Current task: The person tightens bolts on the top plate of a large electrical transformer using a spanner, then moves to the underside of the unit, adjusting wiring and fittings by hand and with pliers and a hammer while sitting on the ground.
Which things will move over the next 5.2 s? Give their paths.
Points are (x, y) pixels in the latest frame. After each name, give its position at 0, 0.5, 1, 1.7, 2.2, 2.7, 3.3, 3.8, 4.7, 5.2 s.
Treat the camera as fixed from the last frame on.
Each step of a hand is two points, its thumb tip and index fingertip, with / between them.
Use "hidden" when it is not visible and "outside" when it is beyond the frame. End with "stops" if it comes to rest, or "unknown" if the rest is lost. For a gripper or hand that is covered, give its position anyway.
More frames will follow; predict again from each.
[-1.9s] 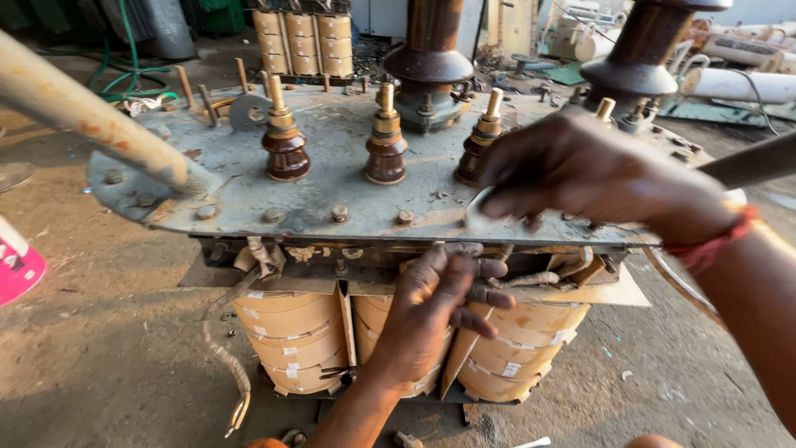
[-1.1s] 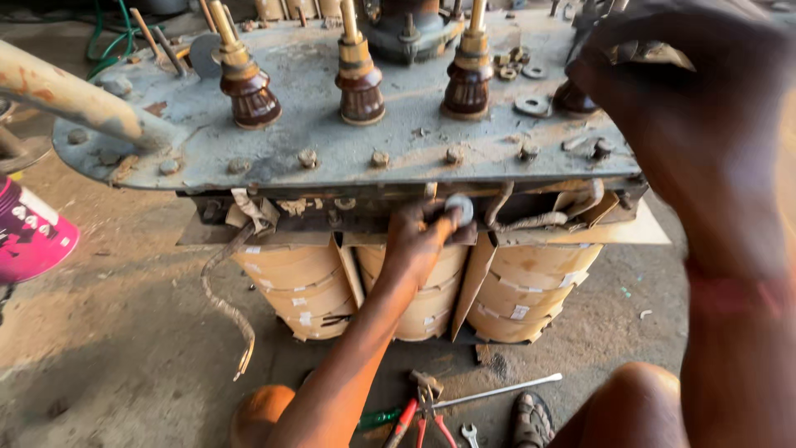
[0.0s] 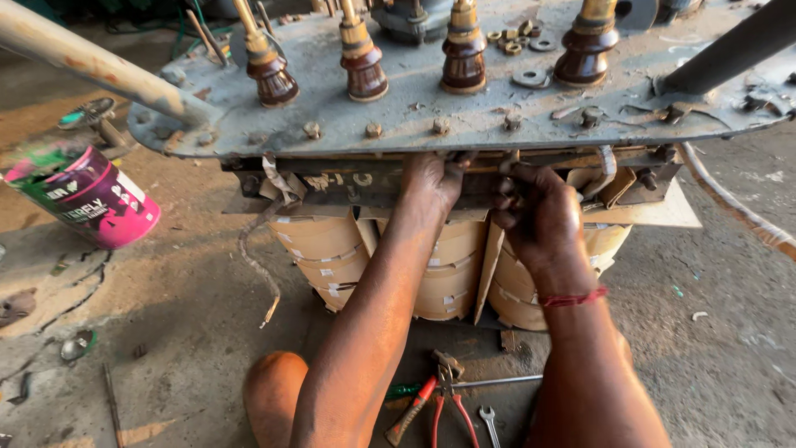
silver open-ended spanner: (491, 431) (491, 431) (491, 431) (491, 431) (491, 431) (491, 431) (491, 431) (491, 431) (499, 394) (502, 378)
paper-wrapped lead wire: hidden hidden hidden (432, 252) (433, 247) (432, 253) (431, 254) (426, 258) (417, 251) (399, 256)
right hand: (528, 170)/(519, 170) (497, 358)/(489, 362) (480, 294)/(473, 291) (492, 125)/(488, 119) (497, 142)/(489, 133) (519, 133)/(500, 129) (523, 133)/(504, 129) unknown

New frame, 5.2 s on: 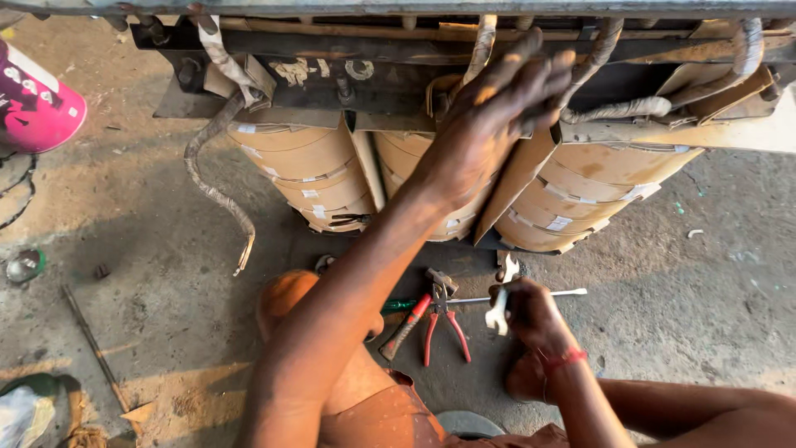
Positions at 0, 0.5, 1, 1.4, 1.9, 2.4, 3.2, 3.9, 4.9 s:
silver open-ended spanner: (502, 295) (524, 105) (474, 86) (506, 100) (467, 89) (544, 119) (566, 98) (607, 124) (572, 89)
paper-wrapped lead wire: (419, 189) (392, 204) stops
left hand: (523, 86)/(541, 44) (452, 60)/(544, 16) (443, 71)/(552, 46) (445, 67)/(551, 32) (439, 62)/(551, 29) (435, 74)/(535, 43) (441, 85)/(525, 63) (454, 75)/(538, 49) (444, 72)/(535, 48)
right hand: (513, 287)/(497, 283) (558, 107)/(511, 123) (513, 103)/(475, 110) (550, 61)/(516, 79) (512, 96)/(488, 97) (567, 126)/(553, 125) (571, 64)/(544, 72) (606, 110)/(578, 120) (581, 65)/(552, 76)

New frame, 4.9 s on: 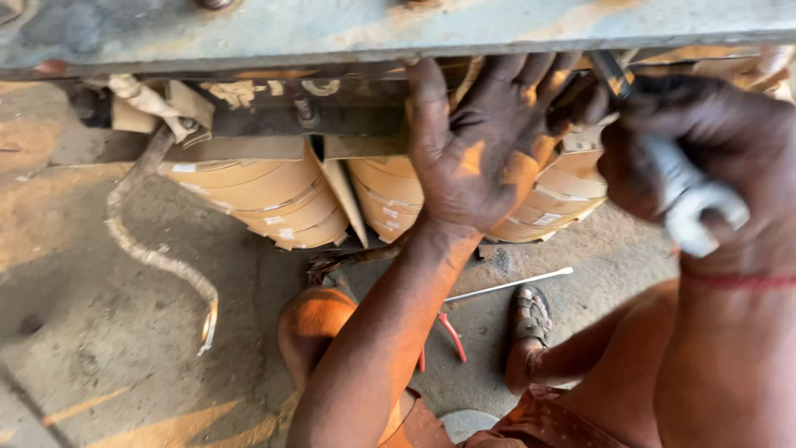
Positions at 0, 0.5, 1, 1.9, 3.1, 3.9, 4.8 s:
silver open-ended spanner: (649, 139) (644, 128) (625, 153) (671, 130) (639, 159) (624, 144) (474, 131)
left hand: (422, 78)/(531, 47) (412, 72)/(528, 55) (425, 76)/(534, 40) (416, 74)/(532, 48) (415, 79)/(529, 41) (419, 89)/(519, 77) (402, 84)/(504, 43)
right hand: (607, 77)/(570, 90) (628, 83)/(576, 104) (613, 100)/(572, 119) (603, 91)/(557, 101) (620, 117)/(580, 117) (582, 76)/(535, 75) (553, 92)/(522, 91)

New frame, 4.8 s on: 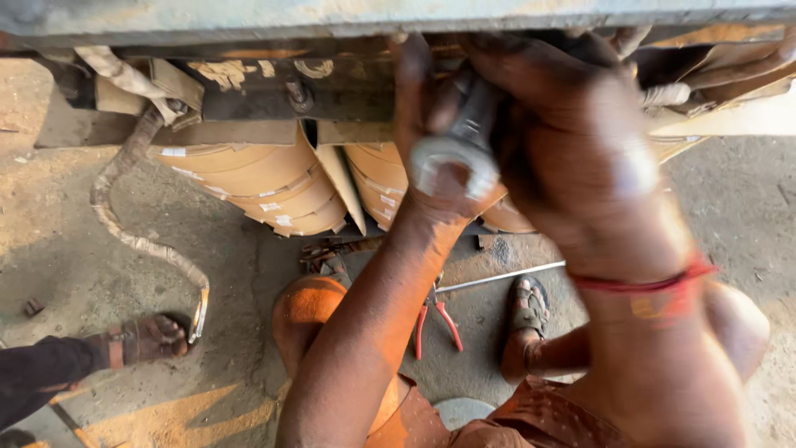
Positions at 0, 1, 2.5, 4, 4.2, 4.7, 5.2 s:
silver open-ended spanner: (473, 115) (711, 87) (663, 123) (582, 137) (652, 138) (625, 145) (643, 147)
left hand: (399, 64)/(506, 20) (422, 61)/(546, 25) (428, 68)/(521, 46) (409, 59)/(515, 27) (414, 53)/(534, 21) (396, 55)/(512, 10) (422, 62)/(524, 32)
right hand: (556, 73)/(523, 72) (646, 44)/(590, 64) (546, 62)/(513, 74) (603, 104)/(574, 81) (612, 71)/(574, 78) (593, 88)/(558, 88) (576, 58)/(538, 61)

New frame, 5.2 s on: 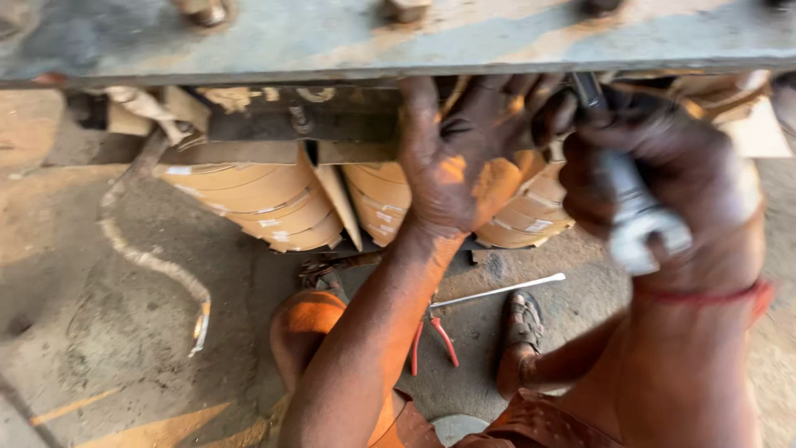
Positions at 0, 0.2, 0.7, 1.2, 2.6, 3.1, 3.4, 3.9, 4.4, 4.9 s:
silver open-ended spanner: (614, 168) (435, 136) (432, 136) (626, 144) (492, 157) (608, 153) (598, 169) (673, 149) (659, 144) (436, 144)
left hand: (416, 89)/(508, 63) (409, 91)/(487, 65) (405, 94)/(488, 70) (418, 85)/(532, 69) (414, 104)/(467, 66) (420, 83)/(537, 67) (434, 102)/(514, 79) (418, 99)/(519, 72) (406, 99)/(503, 60) (417, 114)/(465, 97)
right hand: (553, 90)/(520, 92) (524, 111)/(510, 108) (481, 55)/(446, 84) (613, 107)/(573, 116) (516, 92)/(504, 101) (606, 102)/(566, 112) (585, 126)/(559, 121) (623, 107)/(591, 117) (621, 93)/(580, 107) (484, 99)/(451, 102)

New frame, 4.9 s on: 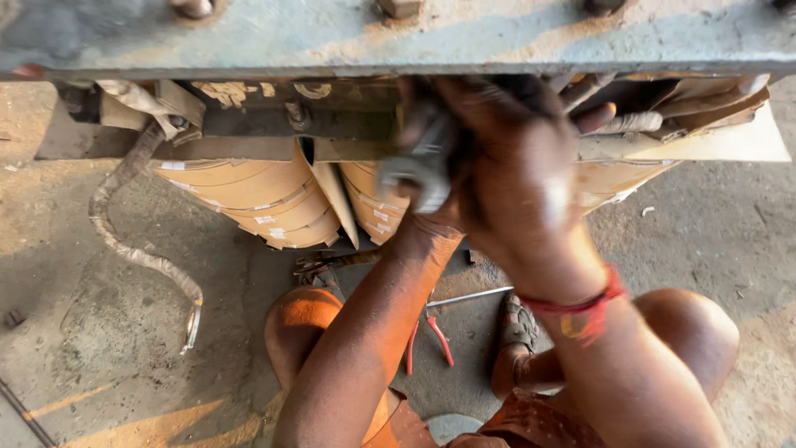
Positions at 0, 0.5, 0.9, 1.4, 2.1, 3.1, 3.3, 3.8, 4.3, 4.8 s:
silver open-ended spanner: (433, 143) (523, 168) (643, 155) (632, 156) (436, 148) (637, 147) (666, 168) (439, 141) (621, 145) (536, 113)
left hand: (416, 111)/(465, 96) (432, 95)/(503, 71) (411, 90)/(517, 61) (416, 94)/(522, 59) (384, 100)/(447, 84) (416, 82)/(546, 40) (437, 95)/(530, 56) (402, 68)/(471, 72) (410, 108)/(504, 62) (383, 123)/(464, 83)
right hand: (482, 98)/(449, 100) (527, 113)/(505, 113) (608, 106)/(577, 119) (597, 107)/(563, 114) (487, 99)/(461, 120) (645, 114)/(605, 128) (634, 125)/(597, 140) (479, 114)/(454, 92) (615, 139)/(599, 171) (546, 103)/(516, 128)

